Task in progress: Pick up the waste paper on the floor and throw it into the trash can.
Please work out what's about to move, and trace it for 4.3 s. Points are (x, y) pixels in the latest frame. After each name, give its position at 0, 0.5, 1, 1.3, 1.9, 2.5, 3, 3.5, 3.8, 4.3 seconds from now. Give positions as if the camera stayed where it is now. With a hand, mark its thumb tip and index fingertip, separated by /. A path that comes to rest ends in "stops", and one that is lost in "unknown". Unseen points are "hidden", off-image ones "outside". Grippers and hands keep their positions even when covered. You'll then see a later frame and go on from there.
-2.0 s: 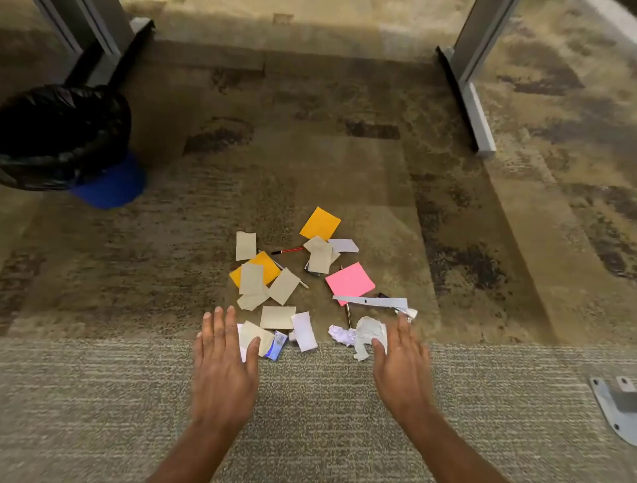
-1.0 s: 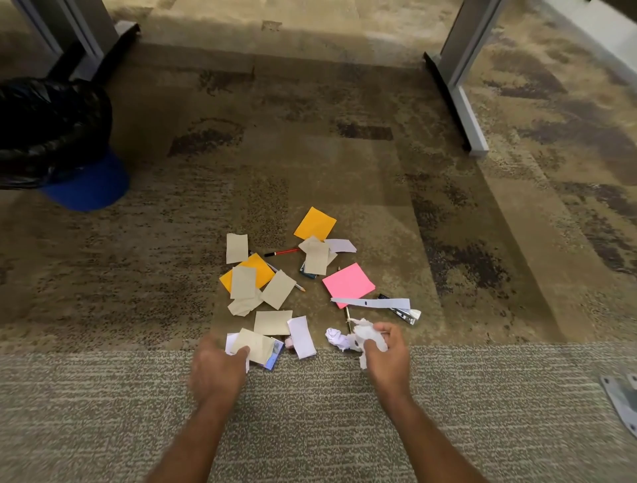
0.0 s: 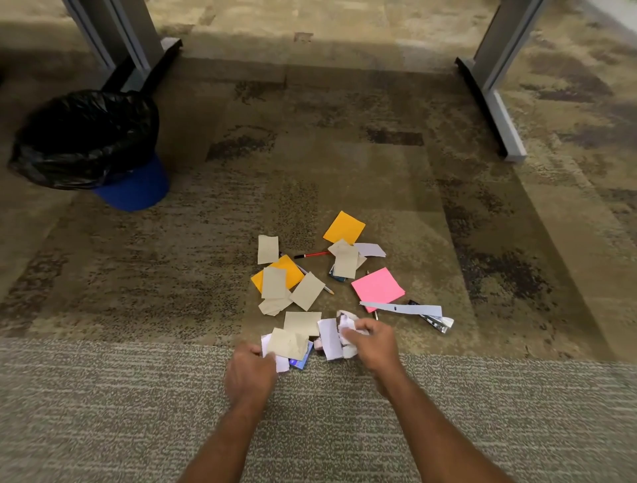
bunch of beige and white paper scraps: (285, 346) (284, 345) (284, 341) (283, 345) (258, 329) (285, 323) (284, 334) (322, 357) (325, 361) (288, 319)
bunch of crumpled white and beige paper: (346, 334) (321, 339) (313, 334) (313, 344) (329, 332) (341, 338) (339, 332) (348, 321) (335, 307) (358, 308)
left hand: (270, 354)/(260, 352) (277, 347)/(262, 353) (291, 341)/(266, 345) (289, 341)/(272, 348) (261, 328)/(252, 328) (288, 320)/(289, 326) (280, 329)/(278, 335) (318, 351)/(317, 346) (322, 356)/(326, 347) (283, 318)/(281, 313)
right hand: (343, 331)/(346, 332) (318, 340)/(323, 340) (310, 343)/(310, 338) (313, 350)/(316, 347) (328, 342)/(333, 336) (343, 337)/(345, 336) (345, 327)/(345, 331) (353, 311)/(354, 313) (337, 304)/(337, 303) (359, 310)/(365, 302)

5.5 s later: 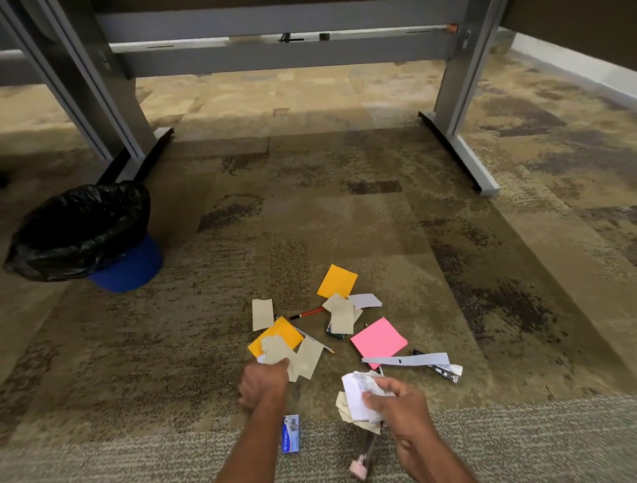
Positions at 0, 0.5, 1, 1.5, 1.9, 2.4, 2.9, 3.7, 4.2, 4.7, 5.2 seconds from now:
bunch of beige and white paper scraps: (278, 356) (268, 384) (228, 410) (252, 386) (308, 357) (292, 366) (288, 368) outside hidden outside outside
bunch of crumpled white and beige paper: (360, 398) (323, 372) (304, 363) (320, 356) (419, 359) (390, 365) (392, 363) outside hidden outside (19, 127)
left hand: (292, 357)/(271, 370) (276, 385)/(267, 385) (233, 405)/(228, 414) (257, 378)/(251, 381) (313, 353)/(302, 349) (297, 359)/(286, 359) (295, 362)/(283, 358) outside unknown
right hand: (364, 404)/(367, 387) (320, 379)/(332, 369) (304, 360)/(316, 354) (315, 354)/(329, 340) (419, 362)/(425, 358) (404, 366)/(398, 356) (398, 365)/(398, 361) outside unknown

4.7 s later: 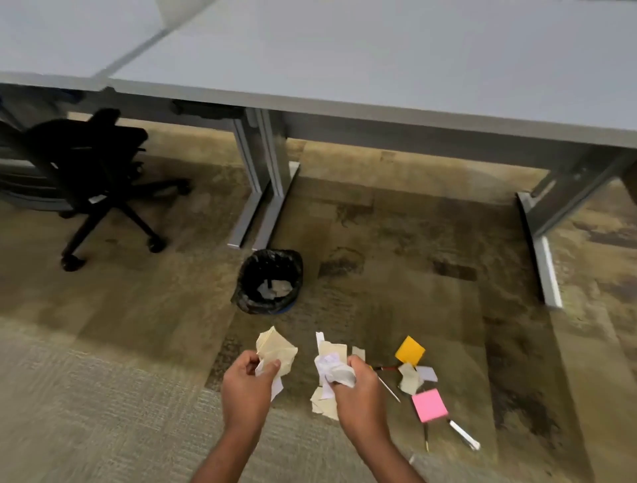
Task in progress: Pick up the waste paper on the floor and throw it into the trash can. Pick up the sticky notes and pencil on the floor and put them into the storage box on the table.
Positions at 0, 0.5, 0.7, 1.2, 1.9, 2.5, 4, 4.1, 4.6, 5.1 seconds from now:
bunch of beige and white paper scraps: (275, 356) (253, 289) (250, 284) (258, 283) hidden hidden hidden hidden hidden hidden
bunch of crumpled white and beige paper: (331, 374) (291, 284) (280, 276) (279, 275) hidden hidden hidden hidden hidden hidden
left hand: (278, 362)/(272, 369) (252, 294)/(250, 295) (249, 287)/(247, 285) (248, 282)/(252, 285) (281, 285)/(275, 270) (362, 351)/(349, 322) (362, 363)/(353, 360) (362, 362)/(354, 358) (368, 360)/(361, 362) (369, 360)/(359, 361)
right hand: (334, 380)/(344, 386) (288, 285)/(289, 280) (277, 277)/(280, 274) (274, 274)/(283, 274) (297, 290)/(300, 279) (423, 363)/(423, 348) (410, 379)/(415, 370) (416, 378)/(421, 370) (412, 371)/(415, 372) (408, 378)/(405, 373)

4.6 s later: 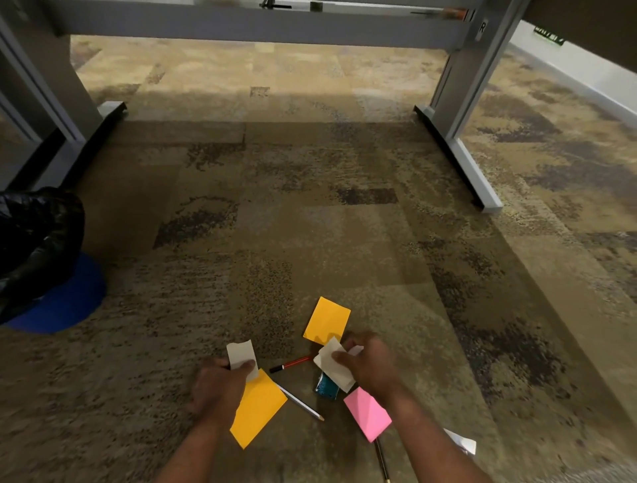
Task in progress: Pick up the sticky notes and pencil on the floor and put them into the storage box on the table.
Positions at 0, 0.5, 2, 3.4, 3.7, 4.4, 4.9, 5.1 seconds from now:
beige paper scrap: (242, 358) (246, 355) (341, 360) (158, 321) outside outside outside outside
small bunch of beige paper scraps: (336, 364) (326, 374) (372, 363) (264, 255) outside outside outside outside
left hand: (256, 360)/(246, 368) (258, 359)/(243, 367) (333, 362)/(340, 362) (148, 360)/(135, 330) outside outside outside outside
right hand: (334, 352)/(340, 352) (330, 367)/(325, 359) (375, 368)/(379, 363) (272, 280)/(281, 270) outside outside outside outside

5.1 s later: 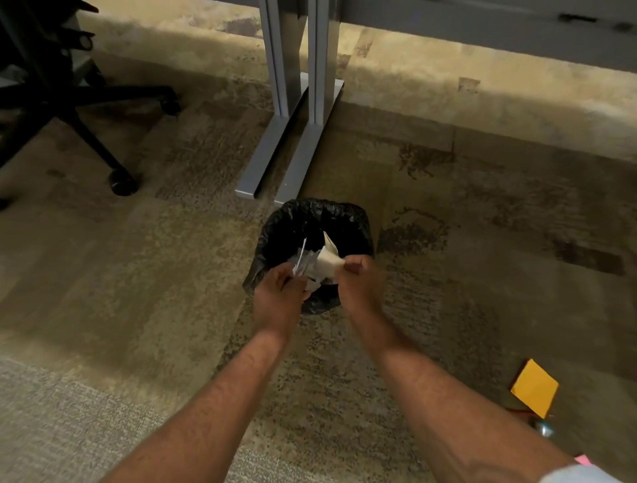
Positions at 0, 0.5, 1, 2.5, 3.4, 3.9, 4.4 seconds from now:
small bunch of beige paper scraps: (329, 257) (345, 269) hidden hidden hidden hidden hidden
rectangular orange sticky note pad: (462, 434) (462, 434) hidden (469, 433) (511, 420) (535, 454) (513, 449)
pink sticky note pad: (582, 460) (582, 460) (582, 460) outside (553, 453) (551, 465) (527, 460)
left hand: (303, 281)/(303, 269) (331, 311)/(314, 276) outside/(624, 423) (477, 456)/(457, 418) (507, 418)/(512, 433) (528, 448)/(537, 446) (507, 443)/(514, 450)
right hand: (340, 272)/(341, 264) (361, 294)/(364, 275) outside outside/(601, 469) (573, 450)/(578, 444) (559, 437)/(545, 421) (536, 409)/(544, 411)

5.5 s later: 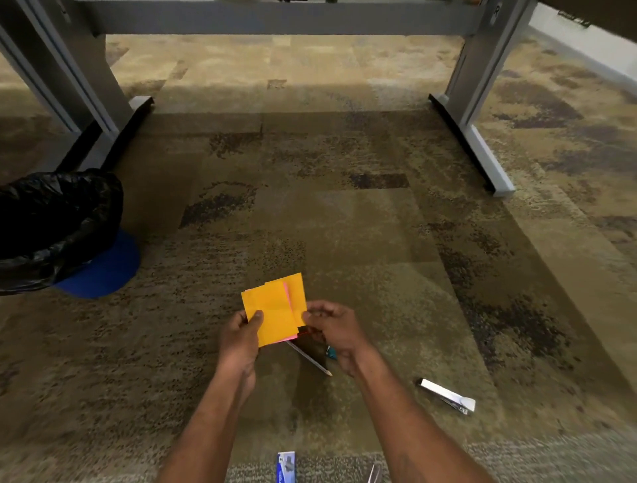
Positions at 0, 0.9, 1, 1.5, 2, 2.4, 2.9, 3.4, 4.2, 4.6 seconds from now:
rectangular orange sticky note pad: (269, 314) (254, 315) (254, 317) (234, 319) (256, 325) (259, 332) (267, 358) (249, 354) (251, 341) (244, 354)
square orange sticky note pad: (290, 298) (256, 313) (255, 315) (234, 319) (256, 324) (260, 331) (267, 357) (248, 353) (251, 340) (243, 353)
pink sticky note pad: (284, 314) (265, 317) (264, 320) (244, 320) (266, 327) (270, 336) (278, 361) (260, 354) (260, 343) (253, 354)
black pencil with gold end: hidden (381, 392) (381, 392) (334, 347) (296, 342) (295, 339) (288, 335) (259, 324) (262, 303) (251, 314)
red pencil: (313, 329) (313, 329) (313, 329) (313, 329) (313, 329) (313, 329) (313, 329) (312, 327) (257, 304) (252, 315)
left hand: (259, 311)/(265, 313) (246, 316)/(245, 309) (246, 318)/(244, 312) (225, 321)/(225, 322) (249, 326)/(254, 325) (249, 326)/(254, 326) (258, 356)/(266, 353) (237, 359)/(247, 353) (244, 349)/(252, 341) (240, 360)/(249, 352)
right hand: (303, 318)/(301, 311) (376, 372)/(383, 368) (378, 372)/(383, 368) (339, 331)/(345, 333) (290, 342)/(295, 339) (293, 325)/(301, 336) (284, 319)/(293, 335) (295, 330)/(299, 340) (268, 347)/(260, 349) (255, 360)/(249, 357)

